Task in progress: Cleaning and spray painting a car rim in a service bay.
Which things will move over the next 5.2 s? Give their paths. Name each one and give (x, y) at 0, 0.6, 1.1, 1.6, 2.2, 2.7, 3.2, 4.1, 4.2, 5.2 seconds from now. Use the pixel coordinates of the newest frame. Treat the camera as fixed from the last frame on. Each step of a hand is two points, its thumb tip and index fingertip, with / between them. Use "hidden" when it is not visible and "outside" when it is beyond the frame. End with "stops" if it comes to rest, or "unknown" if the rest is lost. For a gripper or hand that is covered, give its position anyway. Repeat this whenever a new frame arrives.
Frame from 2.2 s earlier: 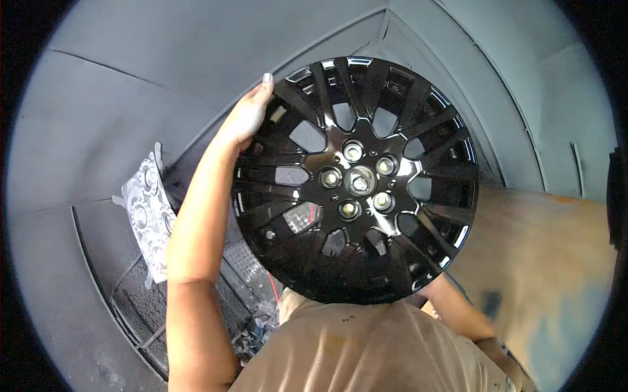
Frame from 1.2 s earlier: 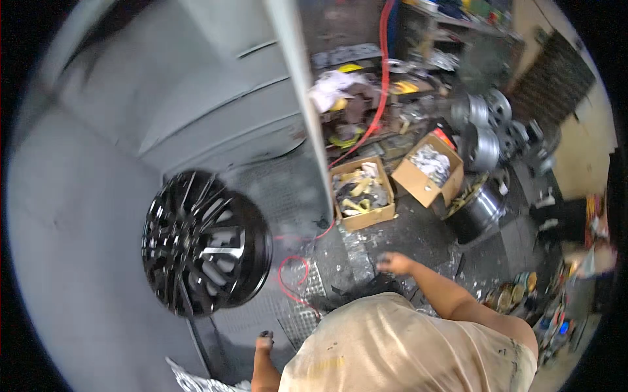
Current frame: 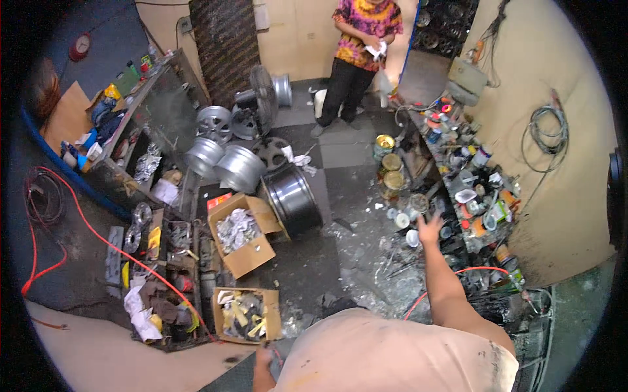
left hand: (274, 343)/(272, 342) (283, 350)/(279, 349) (274, 340)/(270, 339) (280, 328)/(275, 327) (277, 342)/(271, 340) (273, 337)/(268, 337) (277, 335)/(274, 335) (278, 341)/(274, 344) (278, 341)/(273, 344) (274, 328)/(271, 329)
right hand: (419, 215)/(439, 213) (357, 279)/(357, 270) (358, 292)/(362, 282) (356, 287)/(360, 283) (350, 286)/(354, 275) (356, 291)/(364, 275) (363, 284)/(375, 269) (356, 293)/(367, 277) (355, 293)/(365, 277) (352, 284)/(365, 268)

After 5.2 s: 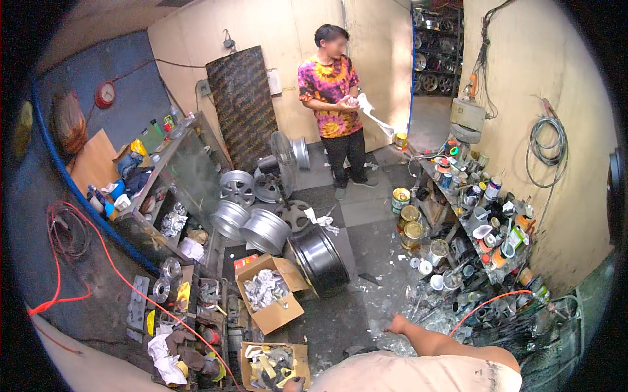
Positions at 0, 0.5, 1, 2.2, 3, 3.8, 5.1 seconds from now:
left hand: (305, 377)/(302, 379) (316, 389)/(316, 390) (323, 353)/(316, 356) (320, 336)/(312, 339) (333, 352)/(328, 358) (297, 349)/(292, 352) (326, 350)/(320, 353)
right hand: (381, 331)/(392, 316) (395, 332)/(408, 317) (403, 278)/(419, 265) (402, 277)/(416, 269) (407, 276)/(417, 265) (409, 268)/(432, 260) (397, 293)/(404, 292)

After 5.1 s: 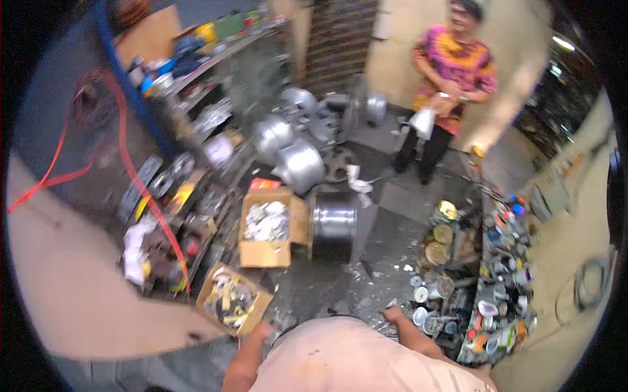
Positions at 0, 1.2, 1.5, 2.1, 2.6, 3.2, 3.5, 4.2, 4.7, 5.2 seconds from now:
left hand: (279, 324)/(274, 322) (279, 320)/(271, 315) (267, 311)/(261, 308) (272, 324)/(268, 321) (272, 316)/(269, 312) (263, 328)/(261, 322) (277, 322)/(271, 316) (271, 326)/(262, 323) (279, 322)/(273, 319) (289, 307)/(287, 304)
right hand: (377, 311)/(384, 313) (382, 300)/(395, 303) (431, 238)/(431, 232) (342, 316)/(345, 311) (382, 329)/(349, 292) (353, 344)/(328, 314) (355, 341)/(330, 312) (353, 341)/(329, 310) (358, 338)/(335, 309) (367, 327)/(369, 322)

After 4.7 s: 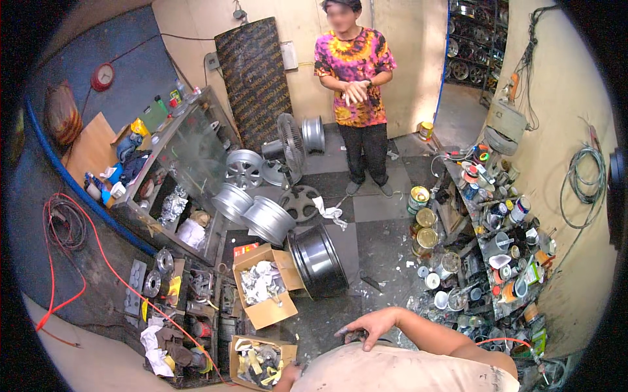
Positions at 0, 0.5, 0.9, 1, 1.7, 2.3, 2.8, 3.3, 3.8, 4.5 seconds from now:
left hand: (306, 365)/(301, 364) (305, 349)/(304, 347) (298, 335)/(307, 332) (301, 336)/(311, 333) (340, 336)/(348, 333) (306, 351)/(300, 348) (300, 373)/(296, 370) (329, 353)/(329, 349) (311, 370)/(303, 369) (247, 345)/(245, 346)
right hand: (367, 353)/(337, 336) (388, 335)/(389, 329) (370, 318)/(376, 311) (362, 311)/(366, 306) (382, 324)/(358, 328) (383, 300)/(376, 288) (399, 259)/(398, 249) (409, 246)/(397, 246) (381, 212)/(365, 215) (312, 230)/(308, 228)

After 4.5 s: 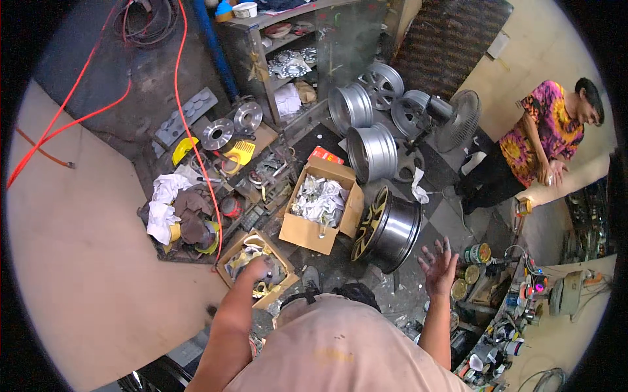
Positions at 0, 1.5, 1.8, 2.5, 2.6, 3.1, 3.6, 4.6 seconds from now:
left hand: (274, 266)/(270, 261) (298, 307)/(292, 306) (292, 294)/(291, 291) (272, 227)/(272, 226) (279, 222)/(280, 219) (280, 134)/(284, 129) (304, 99)/(299, 105) (283, 110)/(282, 107)
right hand: (459, 254)/(446, 238) (506, 235)/(497, 217) (468, 222)/(459, 212) (423, 155)/(433, 157) (422, 146)/(431, 152) (360, 114)/(376, 118) (309, 130)/(312, 130) (326, 117)/(330, 119)

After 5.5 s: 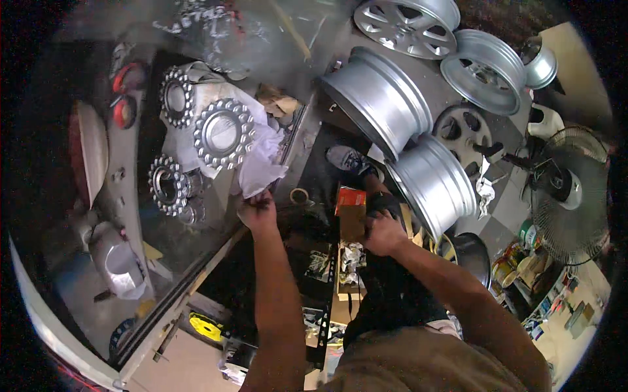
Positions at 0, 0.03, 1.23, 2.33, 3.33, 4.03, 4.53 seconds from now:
white cloth rag: (260, 167) (261, 171) (335, 258) outside outside outside outside
left hand: (248, 188)/(250, 193) (247, 191)/(250, 196) (276, 207)/(283, 197) outside outside outside outside
right hand: (364, 241)/(367, 219) (365, 241)/(367, 219) (361, 243)/(355, 242) outside outside outside outside

